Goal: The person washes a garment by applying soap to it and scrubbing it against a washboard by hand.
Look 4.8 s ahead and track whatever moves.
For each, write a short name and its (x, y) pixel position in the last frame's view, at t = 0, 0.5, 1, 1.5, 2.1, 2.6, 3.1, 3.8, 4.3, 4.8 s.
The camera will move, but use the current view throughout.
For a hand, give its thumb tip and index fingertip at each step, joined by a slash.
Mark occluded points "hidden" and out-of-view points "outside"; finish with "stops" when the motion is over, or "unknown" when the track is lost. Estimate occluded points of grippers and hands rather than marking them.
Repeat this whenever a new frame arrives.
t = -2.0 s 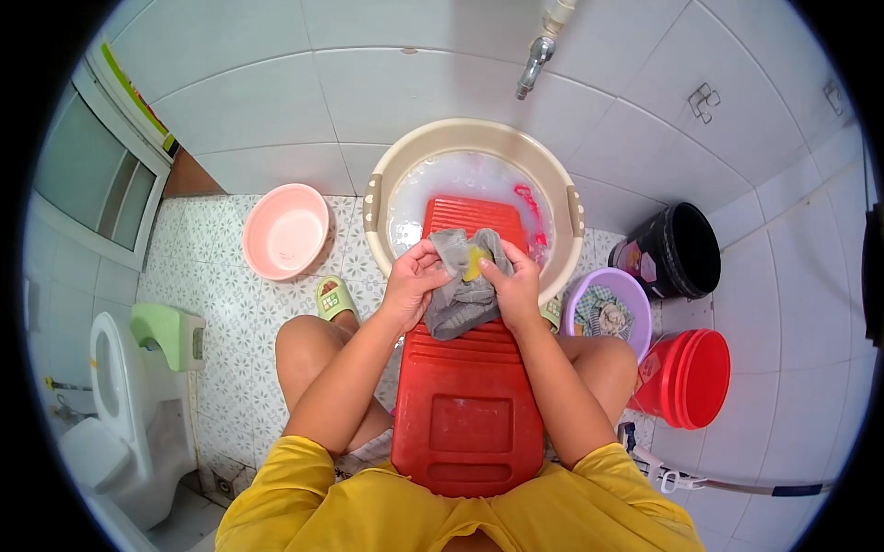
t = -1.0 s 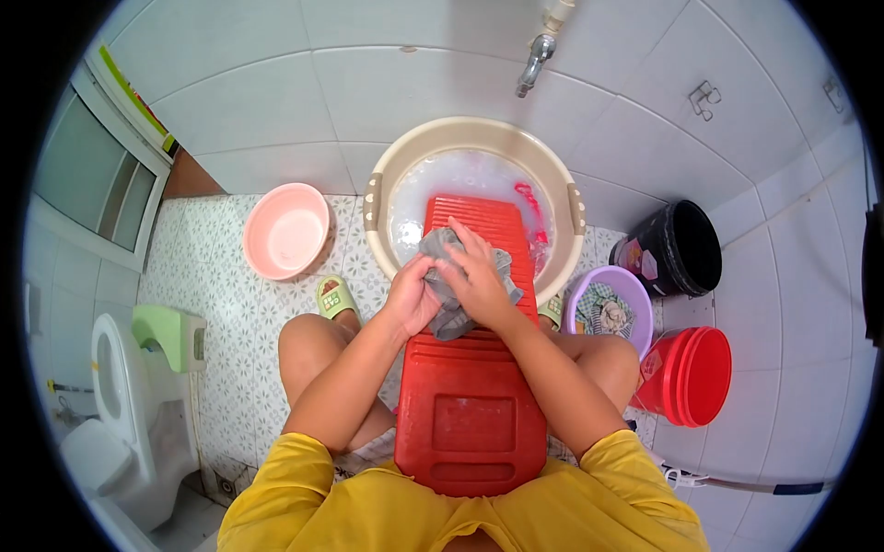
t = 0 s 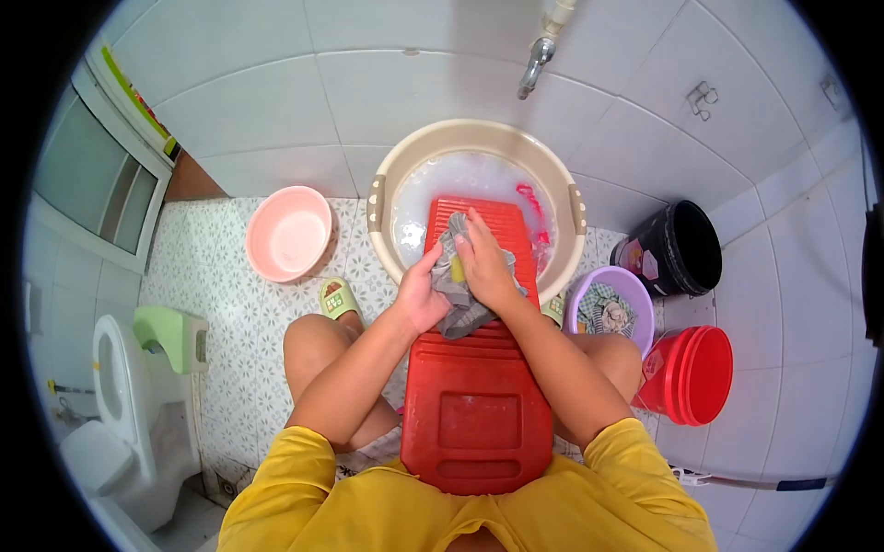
gray garment: (463, 283) (464, 283) (463, 278) (467, 279) (469, 283) (475, 285) (476, 280) (470, 284) (463, 287) (488, 274)
yellow soap bar: (457, 269) (454, 264) (462, 257) (454, 265) (525, 267) (498, 277) (468, 289) (453, 283) (506, 271) (552, 261)
left hand: (435, 241)/(463, 243) (433, 245)/(461, 240) (430, 246)/(457, 238) (435, 262)/(455, 247) (436, 279)/(441, 262) (453, 293)/(434, 247) (452, 293)/(436, 253) (431, 290)/(418, 253) (432, 286)/(419, 254) (486, 264)/(485, 235)
right hand: (458, 242)/(461, 218) (459, 251)/(462, 225) (470, 243)/(482, 217) (459, 274)/(459, 241) (515, 265)/(516, 258) (451, 266)/(456, 252) (472, 309)/(470, 281) (455, 281)/(442, 267) (473, 260)/(468, 256) (541, 255)/(531, 256)

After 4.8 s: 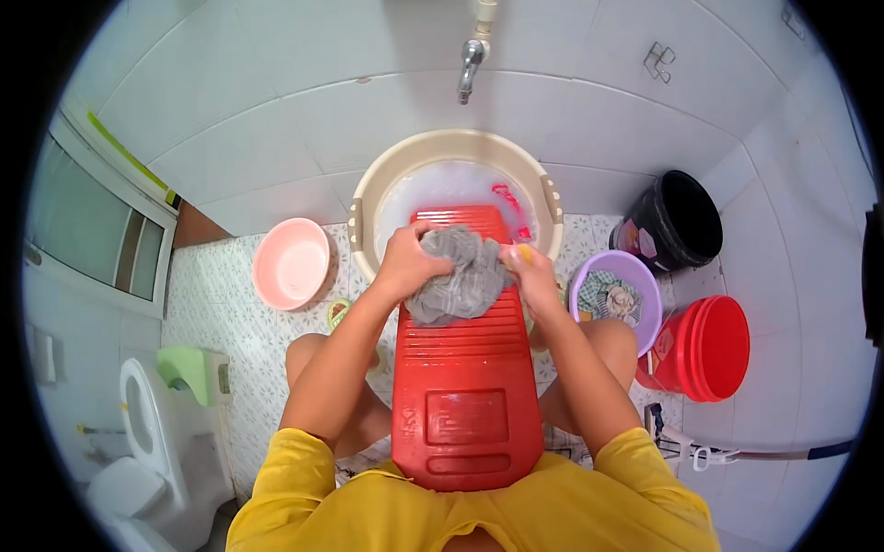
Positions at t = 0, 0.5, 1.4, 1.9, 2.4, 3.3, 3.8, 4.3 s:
gray garment: (459, 276) (461, 299) (450, 302) (460, 302) (478, 299) (460, 304) (475, 299) (467, 303)
yellow soap bar: (524, 254) (505, 267) (467, 292) (504, 281) hidden hidden hidden hidden
left hand: (449, 267)/(447, 240) (454, 322)/(431, 268) (432, 284)/(422, 267) (452, 269)/(440, 255) (466, 348)/(480, 326) (437, 318)/(432, 309) (476, 336)/(462, 271) (467, 343)/(448, 278)
right hand: (511, 250)/(502, 252) (486, 262)/(476, 249) (468, 298)/(467, 280) (500, 261)/(492, 257) (515, 266)/(509, 254) (466, 286)/(464, 269) (476, 314)/(472, 289) (483, 293)/(476, 271)

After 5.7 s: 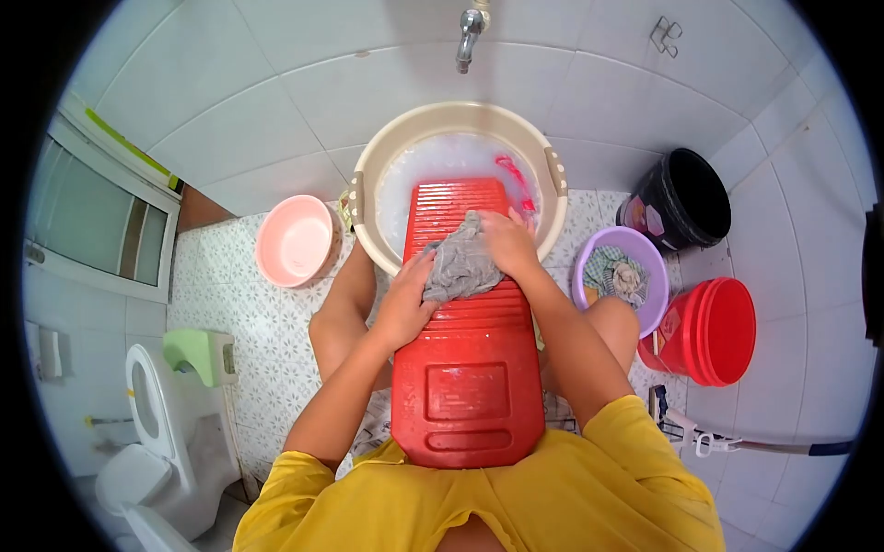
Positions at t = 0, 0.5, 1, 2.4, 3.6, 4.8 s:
gray garment: (463, 262) (471, 247) (450, 270) (461, 259) (458, 235) (459, 252)
left hand: (443, 303)/(436, 255) (461, 247)/(452, 229) (428, 248)/(428, 249) (432, 272)/(436, 242) (440, 281)/(428, 232) (459, 291)/(442, 236)
right hand: (484, 224)/(482, 214) (531, 208)/(536, 223) (438, 227)/(436, 220) (475, 205)/(478, 209) (434, 243)/(423, 223) (492, 202)/(495, 210)

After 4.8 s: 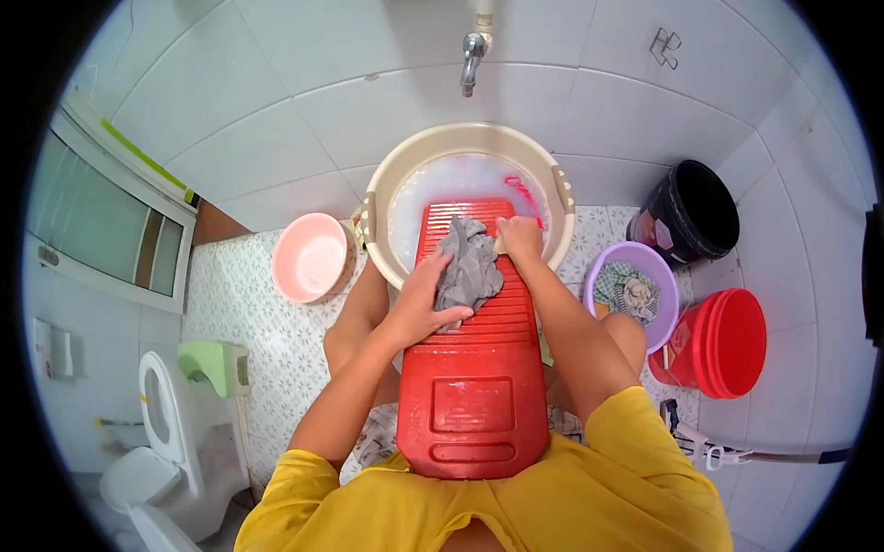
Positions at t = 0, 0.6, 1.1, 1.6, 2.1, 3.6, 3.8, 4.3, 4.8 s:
gray garment: (467, 270) (462, 268) (452, 275) (450, 282) (459, 272) (470, 278) (470, 280) (467, 276) (461, 263)
yellow soap bar: (499, 246) (450, 245) (453, 243) (455, 260) hidden (463, 382) (464, 386) (466, 395) (466, 395)
left hand: (466, 308)/(449, 256) (453, 310)/(440, 277) (410, 250)/(411, 236) (437, 259)/(439, 249) (443, 311)/(434, 296) (443, 308)/(436, 303) (443, 310)/(434, 304) (456, 301)/(452, 284) (393, 239)/(411, 228)
right hand: (499, 221)/(503, 228) (437, 280)/(437, 267) (439, 277)/(437, 261) (450, 266)/(442, 239) (440, 270)/(441, 254) (458, 385)/(461, 376) (464, 405)/(466, 393) (481, 324)/(487, 282) (508, 266)/(510, 257)

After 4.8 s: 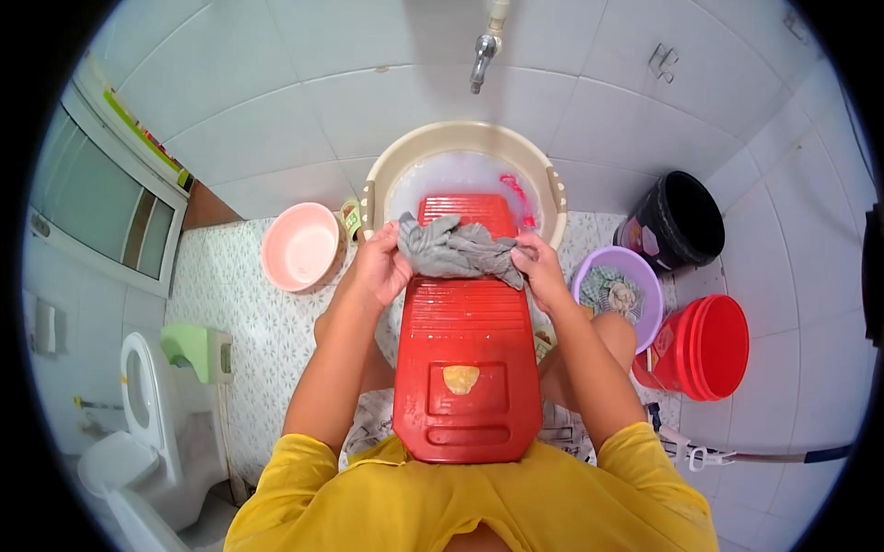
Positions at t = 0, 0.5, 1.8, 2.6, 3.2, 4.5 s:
gray garment: (460, 250) (463, 248) (465, 229) (491, 213) (478, 195) (489, 252)
left hand: (397, 222)/(415, 213) (452, 238)/(456, 215) (456, 221)/(452, 208) (472, 250)/(447, 214) (450, 150)/(466, 148) (464, 215)/(455, 192)
right hand: (504, 256)/(506, 248) (465, 235)/(480, 229) (465, 210)/(474, 209) (545, 152)/(529, 149) (532, 184)/(516, 180) (526, 246)/(523, 226)

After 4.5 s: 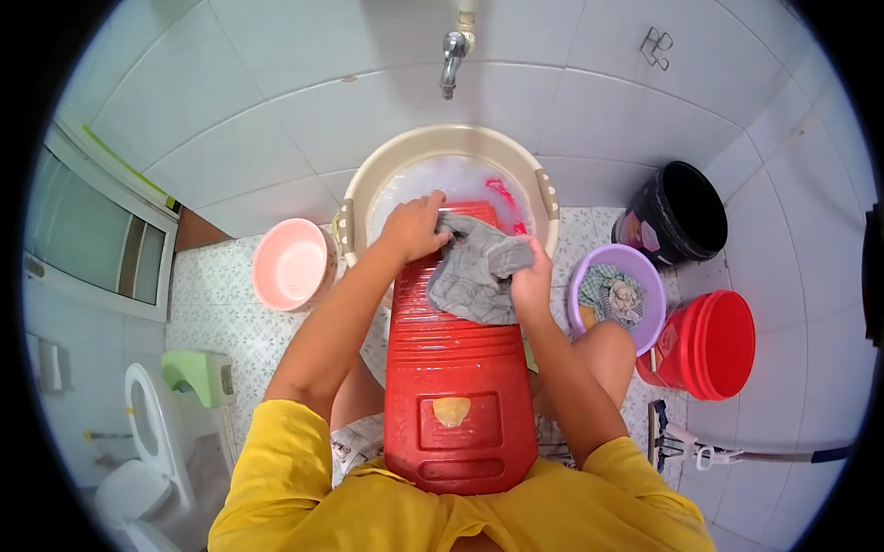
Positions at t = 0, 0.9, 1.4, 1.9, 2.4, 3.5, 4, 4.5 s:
gray garment: (474, 272) (476, 268) (460, 280) (450, 273) (442, 266) (453, 256) (435, 258) (450, 263)
left hand: (446, 233)/(434, 208) (439, 246)/(445, 220) (424, 326)/(424, 289) (442, 350)/(461, 309) (414, 286)/(406, 269) (438, 295)/(433, 282) (411, 230)/(421, 234) (417, 298)/(405, 291)
right hand: (513, 263)/(509, 241) (533, 304)/(518, 267) (460, 334)/(466, 295) (480, 292)/(485, 287) (461, 295)/(474, 276) (453, 292)/(461, 292) (446, 254)/(456, 237) (486, 287)/(495, 280)

